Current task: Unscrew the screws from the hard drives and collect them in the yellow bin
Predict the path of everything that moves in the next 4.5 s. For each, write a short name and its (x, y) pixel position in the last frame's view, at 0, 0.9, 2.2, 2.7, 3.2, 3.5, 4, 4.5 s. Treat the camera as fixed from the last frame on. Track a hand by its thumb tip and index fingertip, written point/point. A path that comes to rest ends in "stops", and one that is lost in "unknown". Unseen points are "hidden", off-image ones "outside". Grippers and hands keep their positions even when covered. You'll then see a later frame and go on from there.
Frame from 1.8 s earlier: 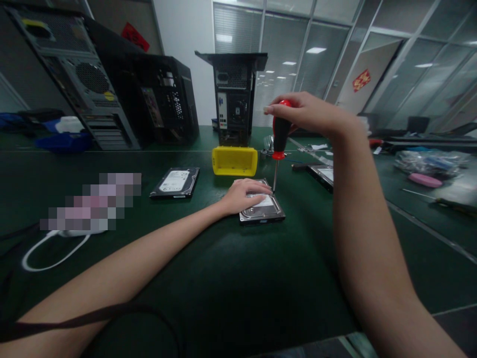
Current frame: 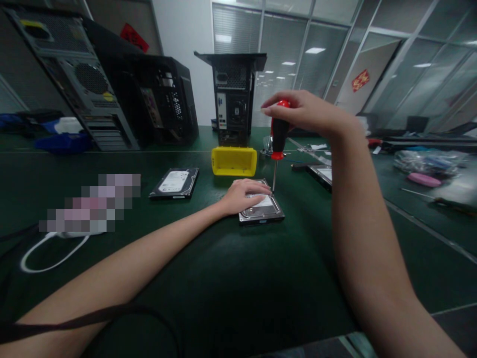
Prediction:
right hand: (263, 113)/(263, 114) (261, 115)/(264, 121) (263, 113)/(271, 127) (263, 111)/(270, 127) (264, 112)/(270, 127) (260, 113)/(270, 127) (274, 109)/(274, 124) (269, 111)/(275, 126)

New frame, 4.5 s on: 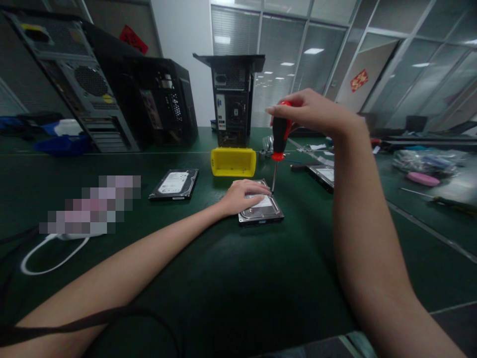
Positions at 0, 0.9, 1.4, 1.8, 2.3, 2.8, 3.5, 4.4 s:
right hand: (267, 112)/(273, 127) (266, 114)/(273, 129) (266, 115)/(265, 112) (266, 114)/(270, 125) (265, 113)/(274, 128) (262, 112)/(272, 128) (260, 114)/(269, 127) (262, 115)/(267, 127)

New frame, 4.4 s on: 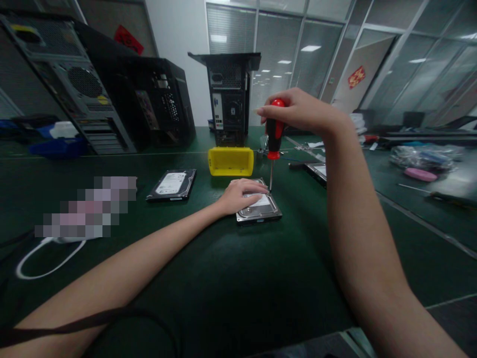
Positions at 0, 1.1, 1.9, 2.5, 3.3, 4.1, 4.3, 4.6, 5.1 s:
right hand: (257, 113)/(262, 125) (265, 108)/(263, 122) (263, 111)/(261, 119) (261, 111)/(260, 119) (261, 111)/(259, 119) (258, 114)/(259, 109) (257, 113)/(263, 121) stops

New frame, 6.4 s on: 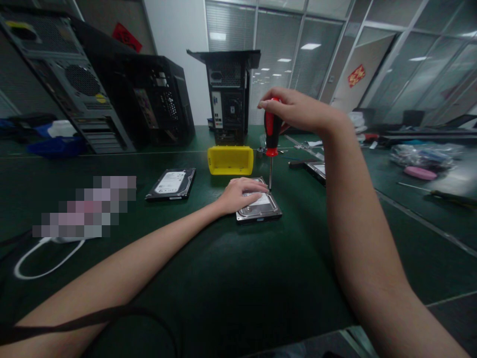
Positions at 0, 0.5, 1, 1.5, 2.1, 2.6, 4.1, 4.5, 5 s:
right hand: (260, 107)/(259, 111) (257, 106)/(259, 118) (257, 106)/(259, 117) (252, 109)/(255, 118) (250, 109)/(252, 119) (248, 108)/(253, 120) (247, 109)/(253, 119) (246, 109)/(252, 119) (243, 111)/(249, 121)

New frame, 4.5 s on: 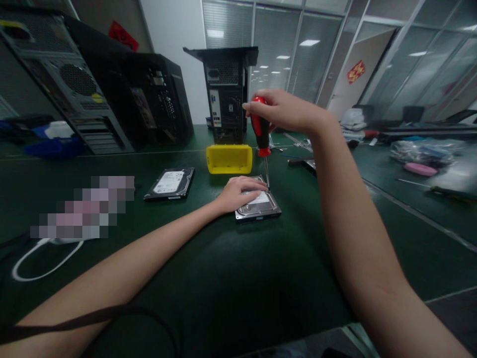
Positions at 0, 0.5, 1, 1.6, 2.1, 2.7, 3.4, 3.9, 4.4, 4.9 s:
right hand: (243, 107)/(249, 117) (239, 109)/(246, 119) (236, 109)/(245, 119) (238, 107)/(255, 119) (243, 109)/(255, 121) (241, 110)/(253, 120) (229, 119)/(246, 124) (235, 116)/(254, 122) (251, 112)/(259, 116) (252, 112)/(265, 120)

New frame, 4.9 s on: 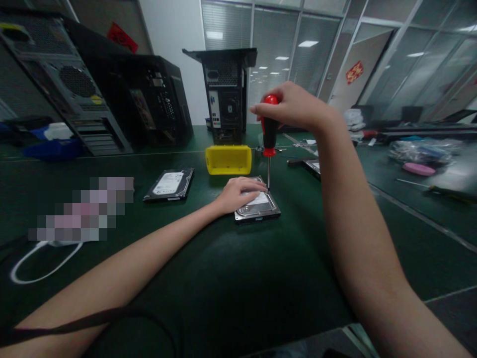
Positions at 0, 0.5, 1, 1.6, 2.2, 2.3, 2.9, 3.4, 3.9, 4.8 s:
right hand: (251, 112)/(264, 121) (253, 112)/(269, 120) (254, 113)/(256, 108) (254, 113)/(257, 114) (250, 113)/(255, 117) (248, 113)/(257, 119) (246, 109)/(260, 120) (243, 112)/(257, 119) (240, 111)/(254, 118) (236, 116)/(242, 121)

